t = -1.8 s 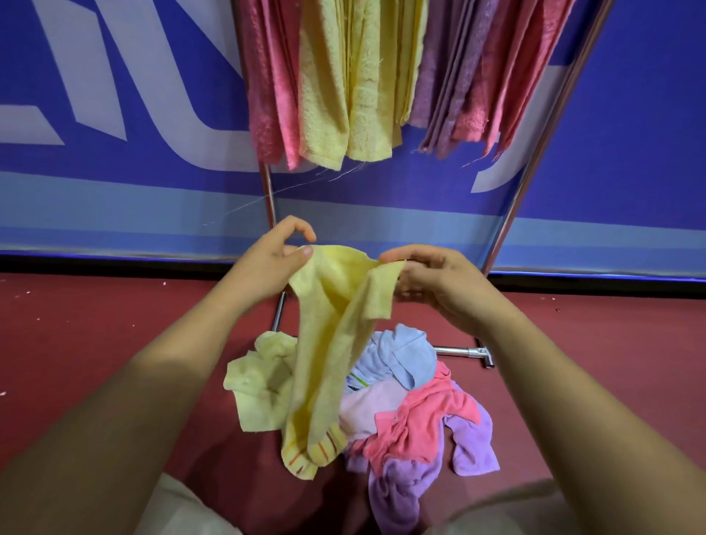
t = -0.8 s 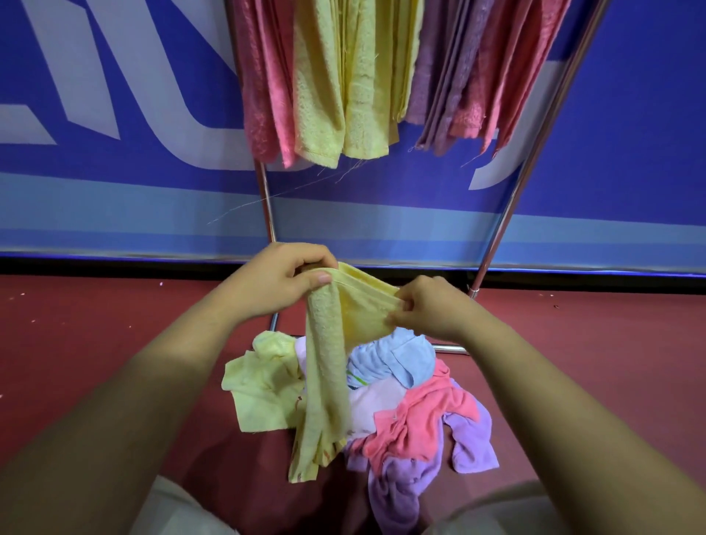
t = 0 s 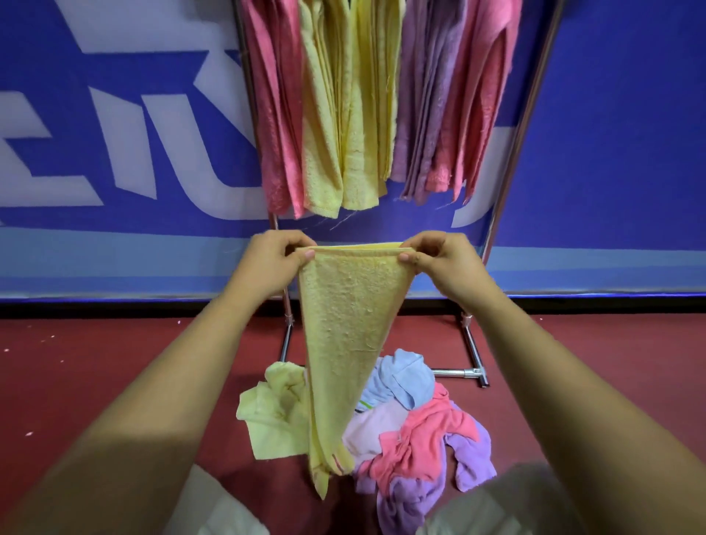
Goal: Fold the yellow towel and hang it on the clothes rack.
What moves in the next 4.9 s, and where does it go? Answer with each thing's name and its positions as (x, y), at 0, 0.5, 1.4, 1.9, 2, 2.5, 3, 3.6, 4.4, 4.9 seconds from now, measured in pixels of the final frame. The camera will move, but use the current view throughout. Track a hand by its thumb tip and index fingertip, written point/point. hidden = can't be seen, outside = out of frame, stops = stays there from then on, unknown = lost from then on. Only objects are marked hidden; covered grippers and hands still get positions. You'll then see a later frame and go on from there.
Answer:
yellow towel with orange and red stripes: (342, 351) (415, 223) (455, 272) (418, 244) (401, 238) (412, 252) (420, 256) (410, 246) (407, 259) (433, 247)
left hand: (310, 253)/(320, 253) (339, 62)/(342, 75) (428, 73)/(451, 74) outside outside outside/(441, 5) (440, 30)/(404, 75) outside outside (439, 184)/(419, 161)
right hand: (403, 255)/(402, 256) (493, 70)/(503, 65) (518, 37)/(522, 50) (485, 21)/outside (481, 6)/(461, 10) (440, 15)/(436, 34) (469, 41)/(477, 42) outside outside/(442, 18) outside

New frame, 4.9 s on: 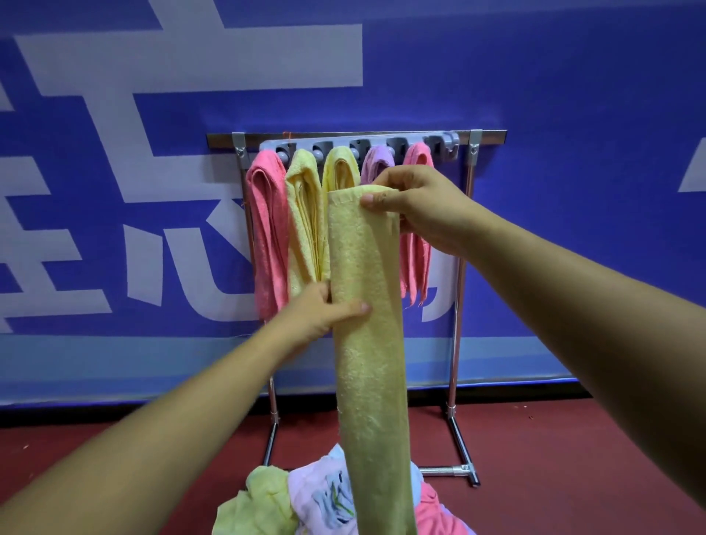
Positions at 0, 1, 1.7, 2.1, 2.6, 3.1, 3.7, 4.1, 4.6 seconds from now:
yellow towel with orange and red stripes: (372, 359) (346, 306) (384, 289) (427, 275) (459, 219) (436, 214) (442, 237) (448, 236) (448, 236)
left hand: (374, 313)/(365, 292) (361, 251)/(368, 258) (386, 241)/(392, 247) (439, 206)/(454, 210) (471, 155)/(469, 155) (445, 135)/(438, 134) (445, 149)/(437, 152) (418, 205)/(414, 196) (367, 346)/(368, 345)
right hand: (363, 200)/(370, 203) (382, 258)/(369, 272) (432, 255)/(434, 262) (455, 198)/(451, 213) (495, 145)/(496, 160) (464, 132)/(465, 141) (464, 162)/(464, 161) (478, 209)/(484, 221) (416, 352)/(428, 355)

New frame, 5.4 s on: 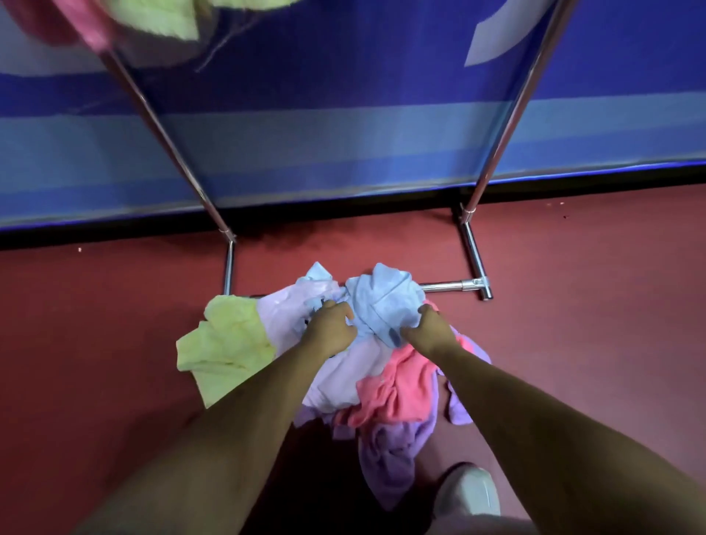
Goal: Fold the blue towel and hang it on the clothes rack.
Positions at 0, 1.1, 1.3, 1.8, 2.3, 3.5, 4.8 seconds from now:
light blue towel with stripes: (378, 303) (331, 332) (262, 425) (173, 514) (64, 522) (214, 404) (197, 498)
left hand: (348, 331)/(351, 325) (288, 216)/(286, 217) (215, 256)/(215, 252) (122, 278)/(113, 311) outside/(35, 277) (8, 264)/(21, 274) (199, 309)/(201, 326)
right hand: (400, 332)/(418, 320) (351, 216)/(361, 230) (309, 248)/(329, 256) (336, 291)/(366, 316) (218, 430)/(216, 397) (365, 223)/(367, 261) (218, 316)/(234, 313)

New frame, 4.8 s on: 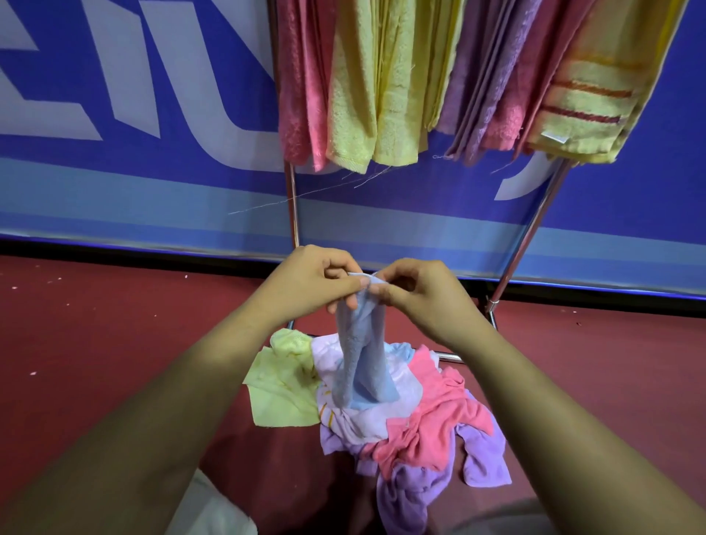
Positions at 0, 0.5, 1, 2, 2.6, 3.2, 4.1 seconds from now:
light blue towel with stripes: (362, 347) (379, 330) (434, 208) (482, 247) (439, 244) (464, 236) (459, 227)
left hand: (363, 280)/(362, 288) (331, 279)/(325, 284) outside outside outside outside outside
right hand: (369, 285)/(373, 288) (433, 254)/(436, 266) outside outside outside outside outside

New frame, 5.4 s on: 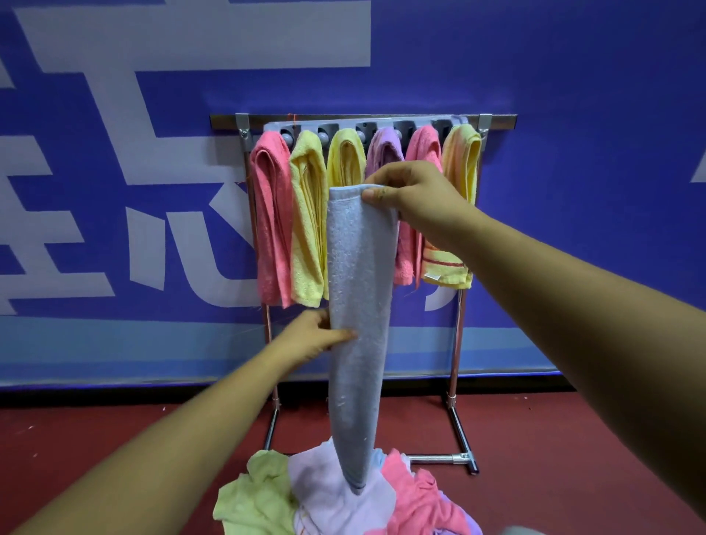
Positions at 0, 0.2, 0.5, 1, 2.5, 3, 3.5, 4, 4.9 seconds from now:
light blue towel with stripes: (360, 331) (363, 334) (329, 332) (330, 330) (253, 174) (284, 179) (283, 206) (280, 212) (287, 246)
left hand: (356, 335)/(354, 323) (362, 370)/(357, 364) (320, 310)/(324, 306) (346, 270)/(352, 276) (243, 129)/(246, 131) (267, 143)/(262, 154) (255, 141)/(266, 135) (262, 179)/(260, 146) (294, 388)/(292, 388)
right hand: (366, 191)/(363, 195) (378, 178)/(375, 184) (436, 233)/(442, 234) (344, 251)/(336, 263) (269, 132)/(278, 138) (291, 134)/(289, 136) (265, 173)/(275, 167) (275, 197)/(281, 184) (342, 383)/(353, 374)

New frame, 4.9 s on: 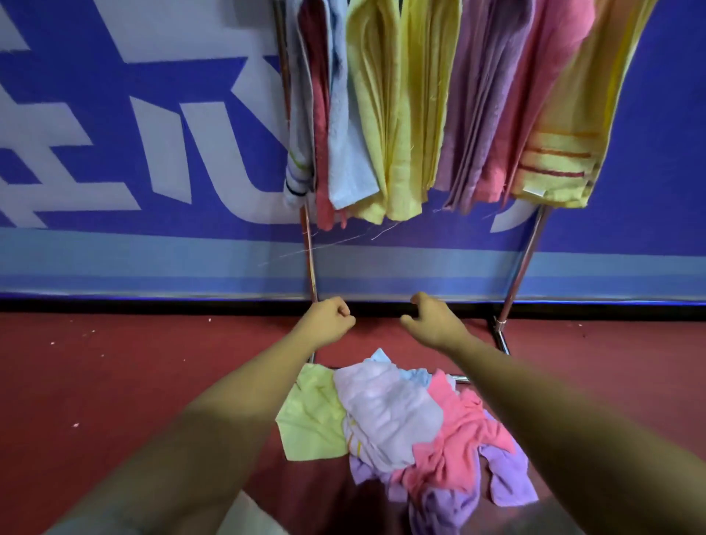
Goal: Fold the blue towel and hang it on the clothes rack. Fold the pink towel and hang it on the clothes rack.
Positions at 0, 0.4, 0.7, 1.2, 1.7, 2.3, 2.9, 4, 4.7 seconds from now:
pale pink towel: (386, 411) (386, 411) (386, 411) (395, 409) (386, 359) (392, 384) (408, 350) (410, 356) (389, 372)
left hand: (350, 320)/(348, 320) (363, 352)/(364, 351) (377, 385)/(374, 380) (389, 408)/(382, 409) (375, 325)/(371, 328) (391, 303)/(402, 290) (376, 349)/(373, 332) (364, 348)/(355, 349) (395, 299)/(393, 312)
right hand: (405, 317)/(415, 306) (409, 355)/(419, 350) (418, 389)/(430, 382) (431, 402)/(431, 406) (422, 336)/(426, 334) (405, 306)/(408, 310) (438, 284)/(439, 285) (428, 287)/(430, 297) (401, 314)/(391, 308)

